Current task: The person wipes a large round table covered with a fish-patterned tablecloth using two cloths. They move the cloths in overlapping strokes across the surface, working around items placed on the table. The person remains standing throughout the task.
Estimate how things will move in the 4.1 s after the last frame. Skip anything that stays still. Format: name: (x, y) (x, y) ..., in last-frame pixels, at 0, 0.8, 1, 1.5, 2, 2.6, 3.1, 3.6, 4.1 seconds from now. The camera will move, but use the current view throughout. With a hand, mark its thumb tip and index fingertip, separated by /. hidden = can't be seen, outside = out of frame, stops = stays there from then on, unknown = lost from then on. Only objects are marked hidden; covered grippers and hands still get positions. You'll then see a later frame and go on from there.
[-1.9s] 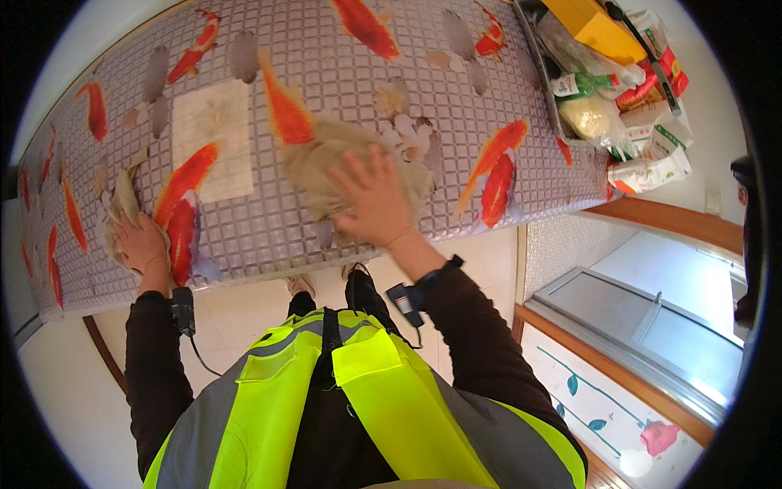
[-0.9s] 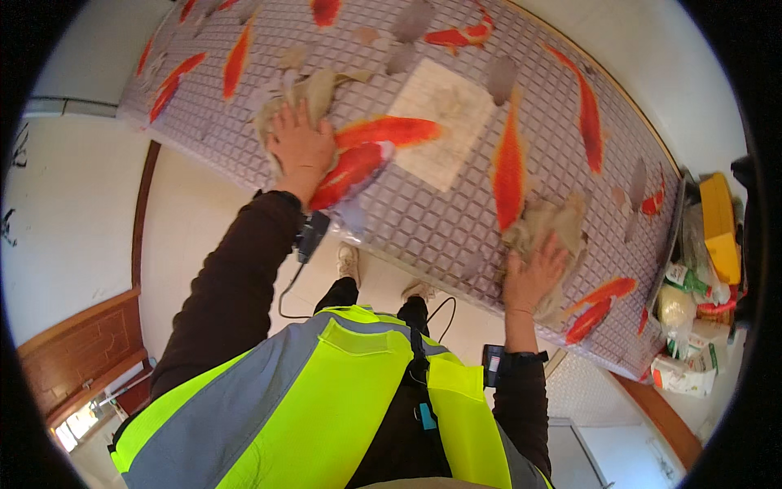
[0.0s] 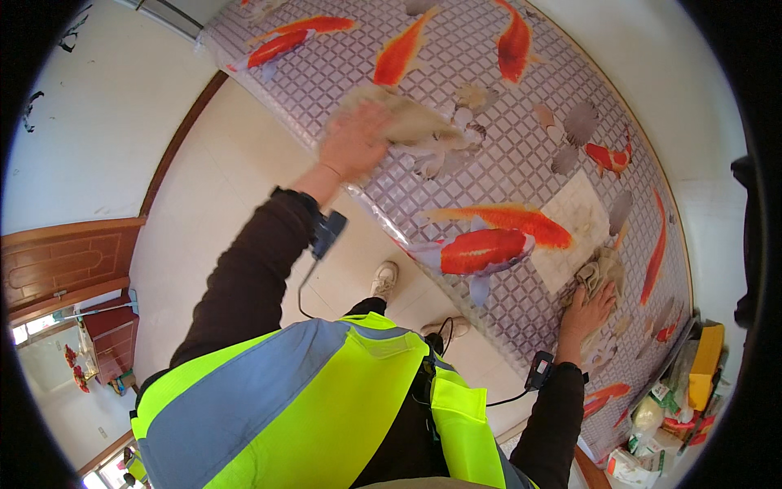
beige cleaning cloth: (391, 120) (504, 249) (491, 179) (318, 77) (515, 202) (316, 60) stops
beige cleaning cloth: (598, 279) (598, 283) (597, 282) (597, 282) (598, 282) (597, 285) (612, 234) (447, 122) (615, 244)
left hand: (378, 143)/(388, 114) (513, 291)/(538, 275) (493, 205)/(512, 190) (343, 86)/(329, 67) (528, 239)/(551, 219) (330, 72)/(316, 56) (328, 73)/(314, 59) (325, 74)/(311, 59) (319, 76)/(307, 61)

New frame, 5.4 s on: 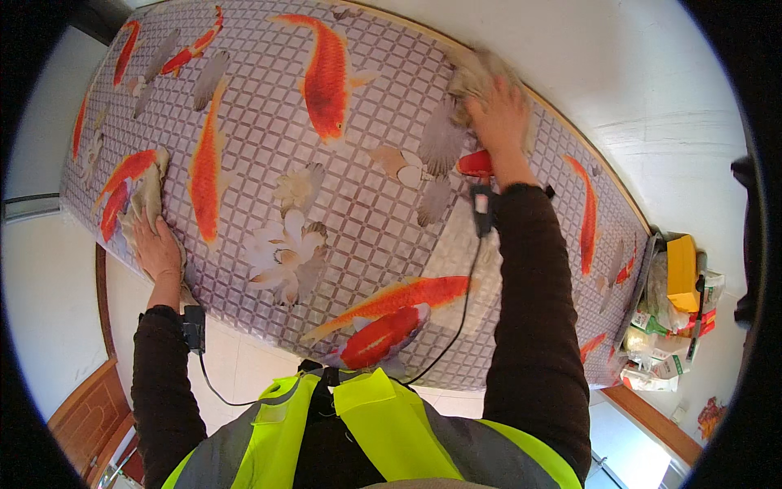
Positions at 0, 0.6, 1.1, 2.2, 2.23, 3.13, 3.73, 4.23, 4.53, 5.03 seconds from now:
beige cleaning cloth: (147, 205) (151, 205) (151, 202) (153, 200) (154, 199) (155, 205) (167, 204) (193, 213) (196, 223) (102, 172)
beige cleaning cloth: (489, 92) (571, 193) (305, 128) (570, 269) (565, 255) (266, 240) (382, 137) (326, 162) (377, 148) (366, 158)
left hand: (158, 220)/(141, 208) (164, 217)/(146, 207) (165, 215)/(148, 203) (170, 214)/(149, 201) (171, 214)/(150, 201) (181, 215)/(159, 202) (192, 203)/(169, 189) (213, 218)/(199, 191) (216, 232)/(204, 199) (109, 188)/(100, 172)
right hand: (471, 102)/(489, 77) (560, 182)/(573, 192) (265, 159)/(275, 116) (559, 264)/(563, 274) (554, 247)/(558, 257) (265, 294)/(247, 249) (380, 152)/(408, 120) (320, 176)/(322, 139) (374, 157)/(392, 122) (360, 176)/(384, 135)

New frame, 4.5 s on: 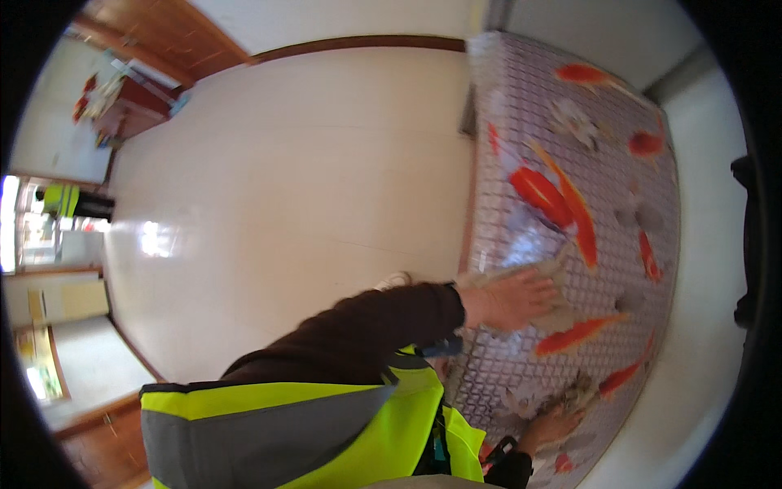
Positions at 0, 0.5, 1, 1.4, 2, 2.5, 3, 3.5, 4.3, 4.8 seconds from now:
beige cleaning cloth: (525, 291) (553, 130) (577, 292) (552, 320) (570, 324) (558, 297) (538, 148) (579, 314) (528, 62) (580, 212)
beige cleaning cloth: (568, 401) (566, 406) (563, 404) (565, 404) (567, 400) (565, 402) (564, 401) (566, 405) (596, 326) (595, 324)
left hand: (525, 324)/(549, 306) (539, 144)/(550, 124) (580, 322)/(600, 304) (542, 339)/(565, 335) (568, 357)/(587, 342) (546, 311)/(570, 307) (547, 162)/(544, 133) (567, 346)/(588, 343) (535, 78)/(545, 66) (587, 251)/(605, 244)
right hand: (564, 403)/(583, 405) (557, 408)/(579, 412) (554, 402)/(576, 404) (555, 398)/(578, 400) (555, 394)/(579, 397) (555, 395)/(579, 398) (554, 397)/(579, 398) (554, 407)/(576, 410) (583, 319)/(606, 330) (583, 316)/(606, 327)

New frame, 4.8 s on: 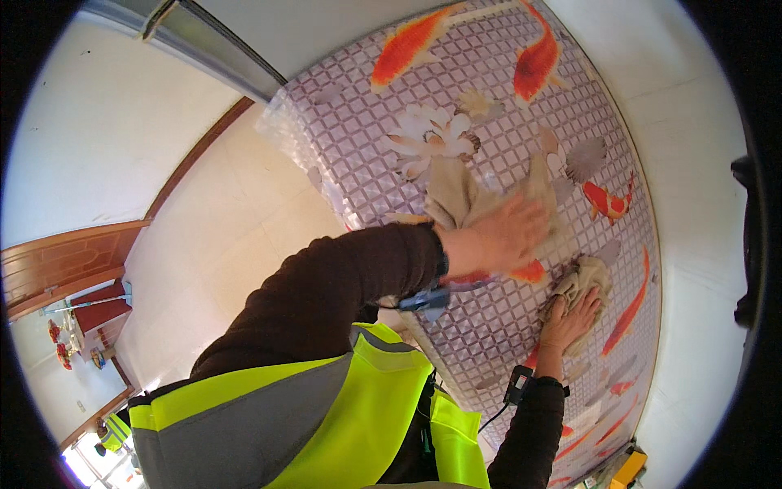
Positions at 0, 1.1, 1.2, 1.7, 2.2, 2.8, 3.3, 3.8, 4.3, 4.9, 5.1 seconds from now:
beige cleaning cloth: (501, 214) (305, 91) (319, 81) (462, 195) (410, 65) (472, 168) (404, 102) (409, 99) (409, 101) (409, 104) (415, 104)
beige cleaning cloth: (578, 291) (582, 288) (582, 286) (582, 291) (576, 292) (577, 294) (558, 282) (565, 212) (613, 297) (488, 220) (493, 238)
left hand: (529, 257)/(547, 231) (323, 100)/(312, 77) (342, 85)/(330, 62) (489, 239)/(513, 209) (444, 68)/(435, 45) (470, 192)/(490, 174) (413, 112)/(419, 82) (408, 111)/(416, 81) (409, 112)/(418, 82) (416, 115)/(422, 84) (420, 116)/(426, 85)
right hand: (562, 294)/(591, 284) (565, 292)/(594, 284) (564, 293)/(595, 284) (562, 292)/(591, 283) (556, 294)/(586, 280) (555, 293)/(585, 279) (521, 277)/(556, 261) (537, 220)/(563, 194) (598, 287)/(616, 292) (435, 223)/(470, 192) (449, 243)/(486, 218)

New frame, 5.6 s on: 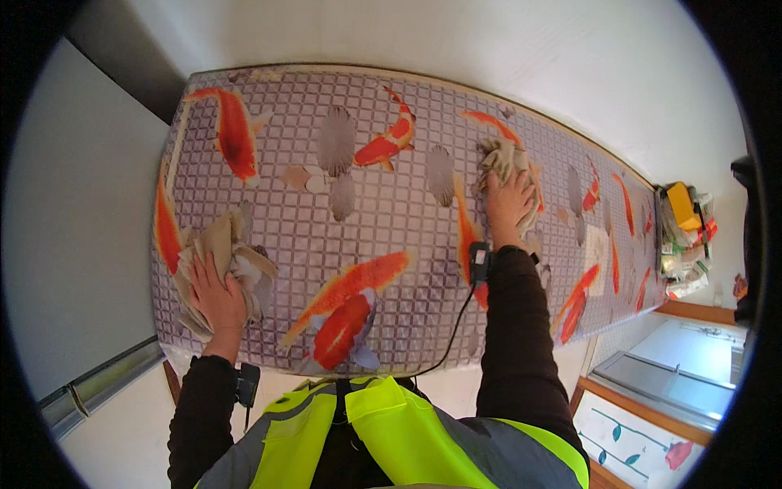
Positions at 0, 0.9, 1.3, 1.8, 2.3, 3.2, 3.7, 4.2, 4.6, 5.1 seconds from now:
beige cleaning cloth: (510, 177) (402, 103) (508, 142) (337, 170) (366, 189) (409, 188) (448, 193) (453, 212) (459, 170) (457, 211)
right hand: (490, 175)/(513, 166) (386, 120)/(397, 90) (490, 142)/(508, 135) (299, 203)/(305, 165) (350, 220)/(354, 181) (378, 216)/(398, 178) (426, 206)/(450, 177) (429, 233)/(452, 200) (435, 175)/(459, 148) (435, 229)/(457, 194)

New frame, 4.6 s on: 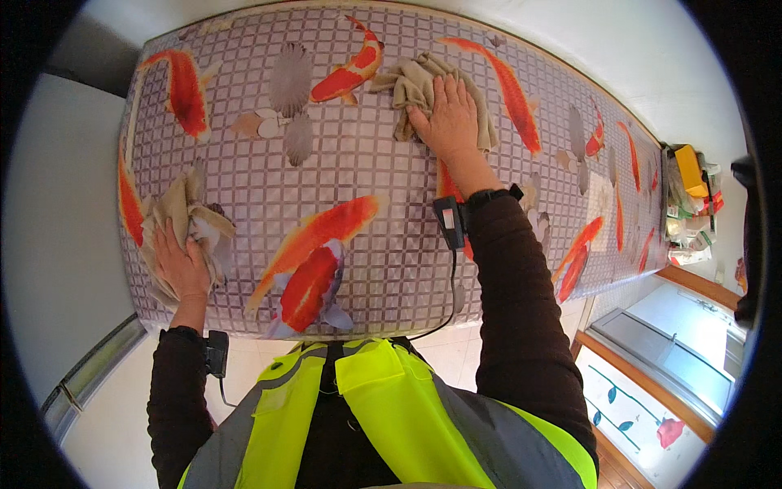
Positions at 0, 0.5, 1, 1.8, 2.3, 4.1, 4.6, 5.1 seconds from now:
beige cleaning cloth: (181, 232) (183, 234) (187, 229) (347, 168) (144, 188) (146, 129) (224, 49) (411, 82)
beige cleaning cloth: (440, 103) (438, 148) (447, 198) (463, 163) (467, 172) (462, 172) stops
left hand: (188, 238)/(166, 219) (190, 236)/(168, 215) (202, 234)/(176, 213) (401, 208)/(410, 171) (166, 183)/(151, 159) (166, 117)/(151, 103) (266, 26)/(244, 20) (447, 116)/(460, 95)
right hand: (412, 108)/(440, 78) (413, 169)/(438, 129) (429, 226)/(453, 192) (445, 180)/(478, 157) (453, 181)/(484, 159) (447, 185)/(480, 160) (440, 188)/(476, 162) (441, 188)/(478, 164)

